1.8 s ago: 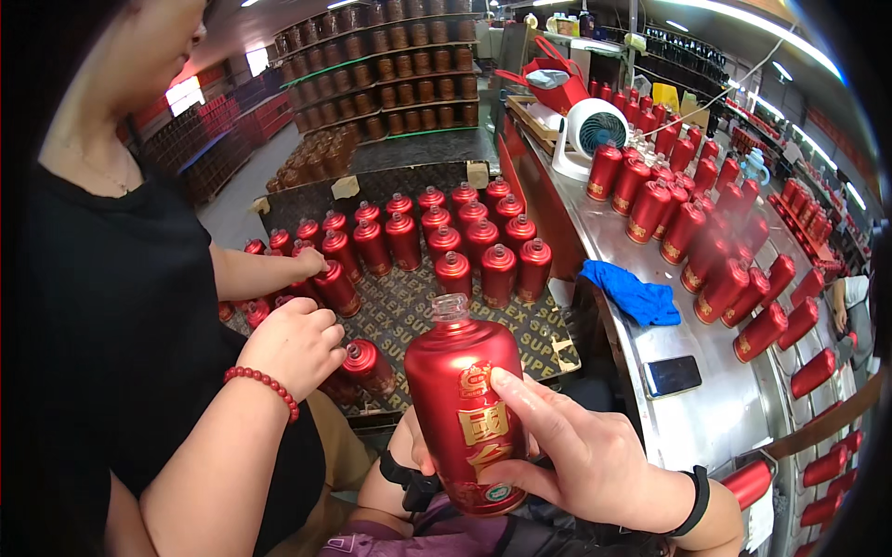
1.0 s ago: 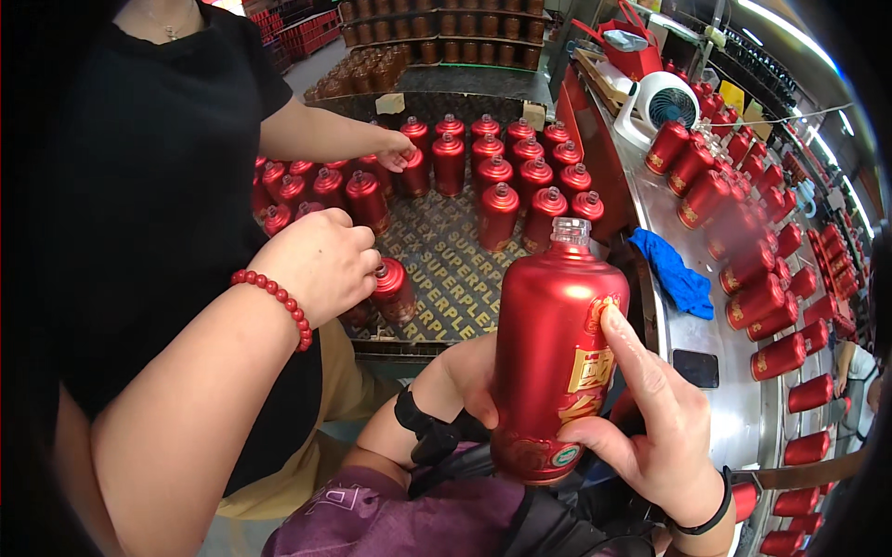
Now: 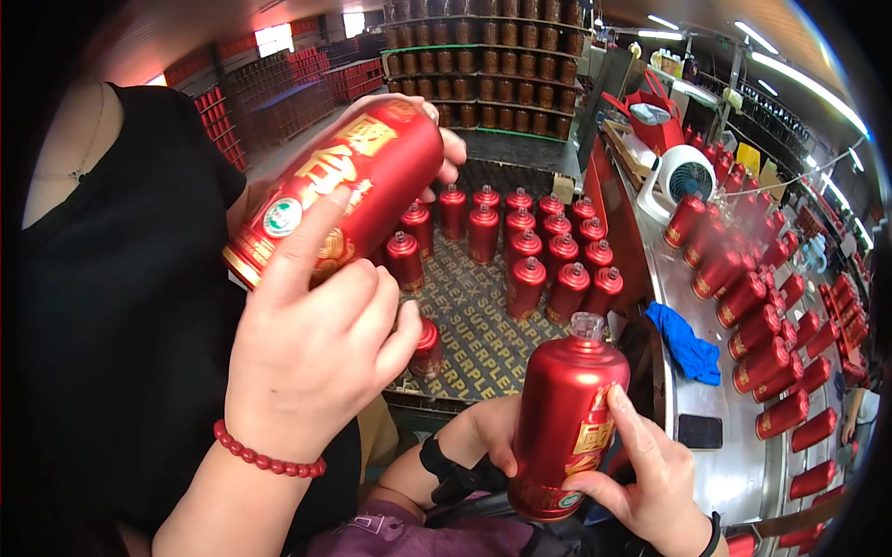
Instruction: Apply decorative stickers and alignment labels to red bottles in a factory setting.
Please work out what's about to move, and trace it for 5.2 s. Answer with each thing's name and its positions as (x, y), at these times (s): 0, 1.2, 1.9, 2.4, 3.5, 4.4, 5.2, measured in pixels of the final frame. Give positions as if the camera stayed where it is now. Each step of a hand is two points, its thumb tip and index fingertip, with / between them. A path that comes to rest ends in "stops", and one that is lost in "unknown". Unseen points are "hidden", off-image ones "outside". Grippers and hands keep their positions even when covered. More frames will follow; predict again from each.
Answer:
red bottle with gold characters: (569, 421) (560, 426) (572, 389) (526, 358) (521, 344) stops
red bottle with gold band: (425, 347) (425, 347) (425, 347) (425, 347) (426, 337) (439, 350) (628, 478)
dark blue squeegee: hidden hidden (626, 498) (618, 499) (609, 499) (606, 500) (682, 529)
left hand: (403, 316)/(446, 283) (457, 474)/(534, 372) (552, 454)/(592, 388) (529, 387)/(510, 334) (446, 333)/(418, 303) (406, 333)/(419, 306) (599, 522)/(666, 415)
right hand: (558, 493)/(613, 386) (567, 486)/(595, 405) (597, 454)/(654, 369) (588, 467)/(622, 393) (577, 476)/(593, 415) (573, 475)/(586, 415) (598, 548)/(613, 465)

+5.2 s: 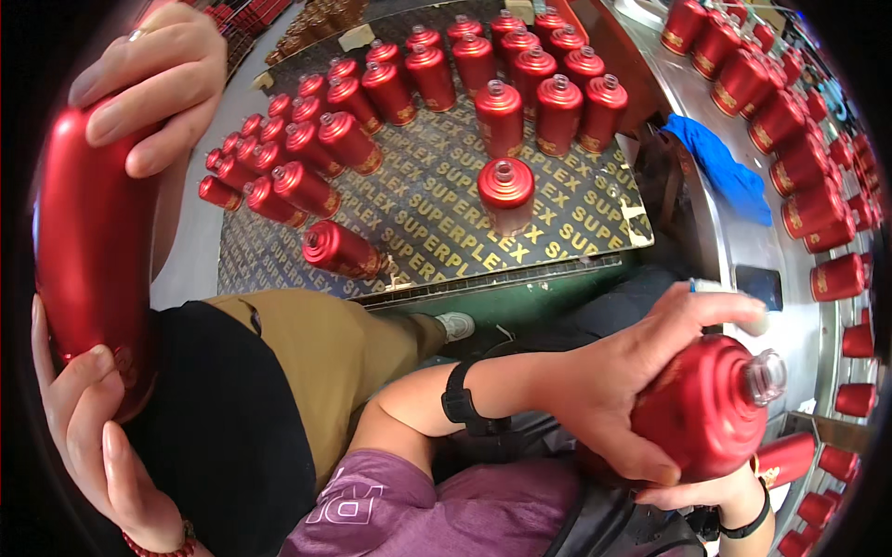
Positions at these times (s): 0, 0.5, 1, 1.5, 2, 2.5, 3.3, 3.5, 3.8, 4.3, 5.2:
red bottle with gold band: (690, 411) (824, 384) (810, 349) (798, 366) (803, 373) stops
dark blue squeegee: (749, 453) (780, 456) (769, 378) (751, 535) (694, 529) (697, 516) (697, 511) (698, 513) (699, 513) (731, 518) (737, 522)
left hand: (648, 486)/(746, 309) (726, 401)/(743, 298) (801, 327)/(801, 283) (789, 361)/(811, 327) (755, 413)/(776, 398) (738, 465)/(764, 424) (740, 471)/(765, 435) (746, 469)/(765, 433) (742, 472)/(765, 436) (733, 449)/(763, 430) (723, 463)/(745, 474)
right hand: (646, 512)/(667, 375) (798, 406)/(834, 369) (786, 349)/(807, 360) (795, 497)/(804, 473) (734, 496)/(742, 483) (738, 483)/(746, 468) (736, 481)/(748, 467) (736, 483)/(747, 468) (736, 482)/(748, 468) (737, 518)/(747, 506) (735, 521)/(752, 512)

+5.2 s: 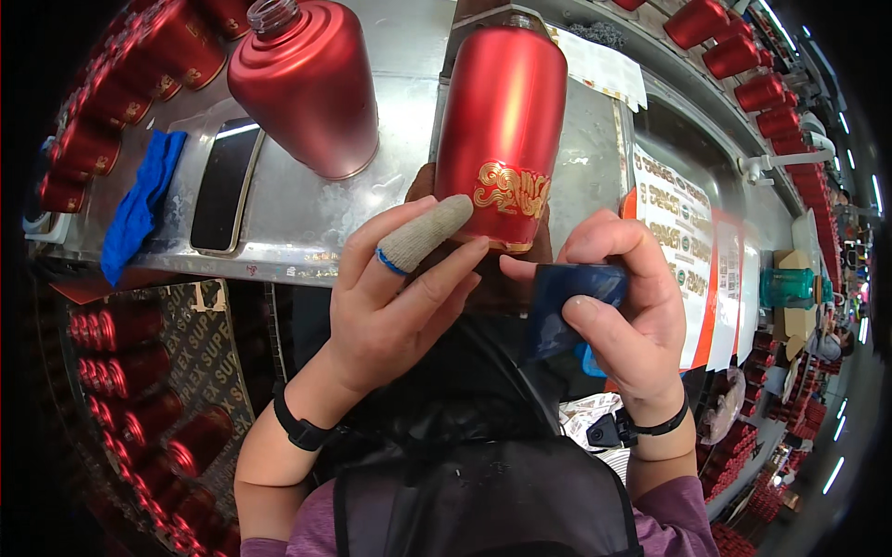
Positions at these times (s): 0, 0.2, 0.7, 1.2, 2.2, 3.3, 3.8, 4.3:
dark blue squeegee: (571, 306) (581, 280) (548, 292) (554, 293) (541, 276) (588, 199) (566, 183) (563, 182)
left hand: (451, 276)/(481, 242) (446, 276)/(475, 242) (453, 286)/(491, 260) (454, 289)/(490, 262) (442, 282)/(480, 262) (435, 287)/(467, 252) (433, 285)/(465, 258) (424, 292)/(452, 268)
right hand: (570, 307)/(575, 251) (570, 276)/(575, 234) (532, 287)/(535, 246) (541, 283)/(542, 247) (550, 241)/(530, 209) (544, 132)/(519, 144) (493, 126)/(488, 116) (506, 113)/(495, 109)

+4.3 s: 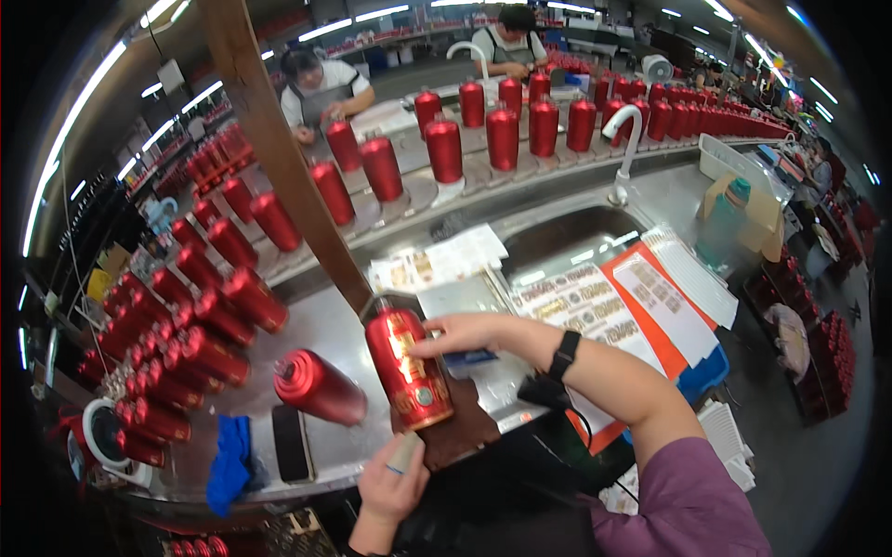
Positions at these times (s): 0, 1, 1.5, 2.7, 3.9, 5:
right hand: (407, 351)/(414, 340) (410, 342)/(421, 351) (406, 339)/(411, 347) (403, 363)/(402, 346) (400, 375)/(404, 346) (397, 366)/(409, 324)

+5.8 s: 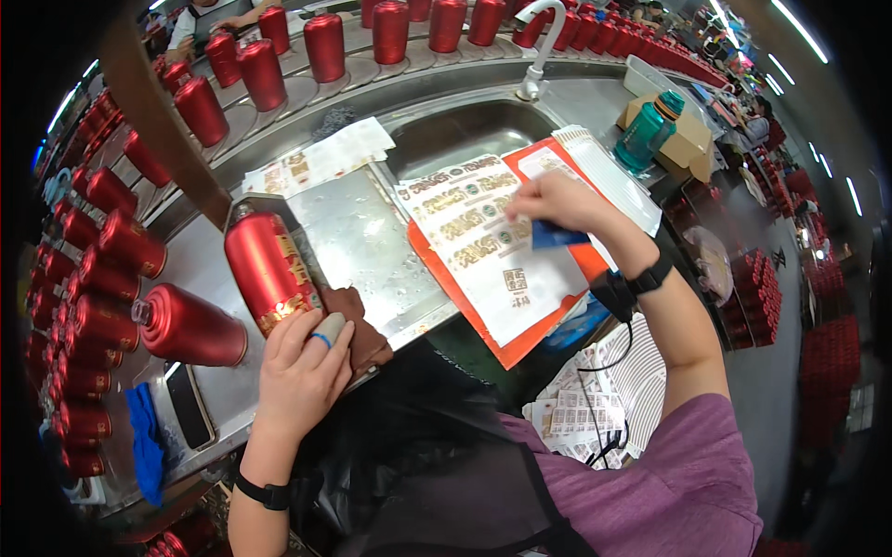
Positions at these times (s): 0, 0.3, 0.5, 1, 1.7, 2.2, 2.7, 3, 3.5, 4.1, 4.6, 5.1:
dark blue squeegee: (557, 235) (551, 300) (593, 301) (601, 315) (580, 278) (487, 157) (393, 234) (332, 278) (336, 272) (357, 297) (355, 291) (351, 285)
small gold character decal: (517, 287) (518, 284) (565, 283) (572, 283) (521, 229) (446, 150) (292, 218) (244, 280) (273, 266) (279, 274) stops
left hand: (339, 358)/(347, 326) (311, 372)/(307, 334) (300, 380)/(289, 344) (310, 387)/(313, 363) (318, 383)/(324, 356) (324, 376)/(283, 326) (322, 352)/(234, 290) (326, 354)/(242, 285) (260, 269)/(252, 252) (267, 265)/(259, 245) (260, 261)/(259, 245) (256, 259)/(253, 243)
right hand: (503, 209)/(512, 217) (524, 278)/(543, 265) (562, 279)/(581, 268) (583, 281)/(581, 294) (545, 229)/(545, 225) (465, 147)/(470, 141) (340, 202)/(337, 195) (279, 268)/(265, 256) (288, 247)/(274, 211) (281, 273)/(296, 223) (278, 263)/(296, 226) (277, 255)/(291, 224)

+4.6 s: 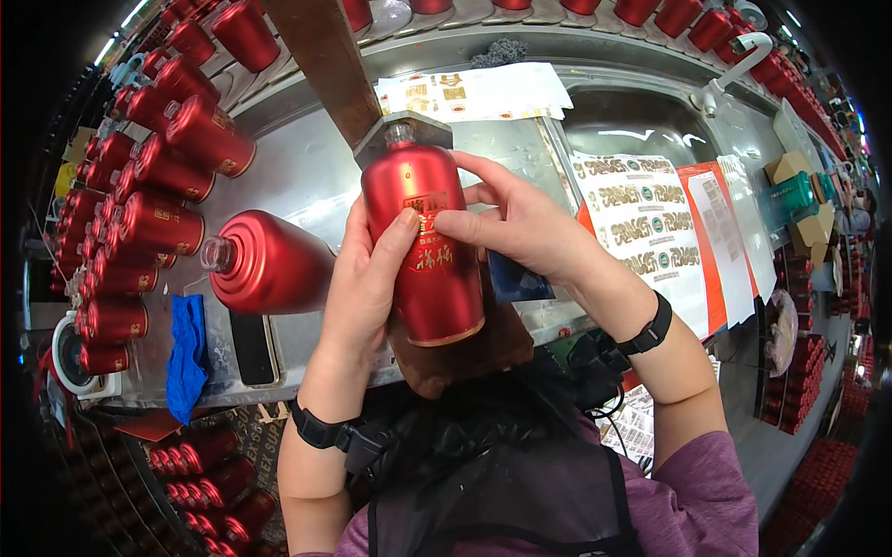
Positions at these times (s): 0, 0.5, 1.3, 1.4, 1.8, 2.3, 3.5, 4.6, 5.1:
dark blue squeegee: (519, 278) (514, 269) (488, 310) stops
left hand: (411, 210)/(402, 180) (403, 204)/(392, 174) (429, 245)/(396, 192) (429, 245)/(398, 192) (432, 247)/(400, 191) (433, 244)/(402, 191) (439, 236)/(404, 193) (436, 238)/(402, 191) (420, 233)/(393, 190)
right hand: (438, 222)/(451, 166) (436, 208)/(447, 162) (484, 316)/(478, 272) (480, 315)/(474, 272) (477, 310)/(473, 268) (476, 308)/(472, 266) (476, 305)/(473, 264) (475, 308)/(471, 266) (483, 305)/(475, 263)

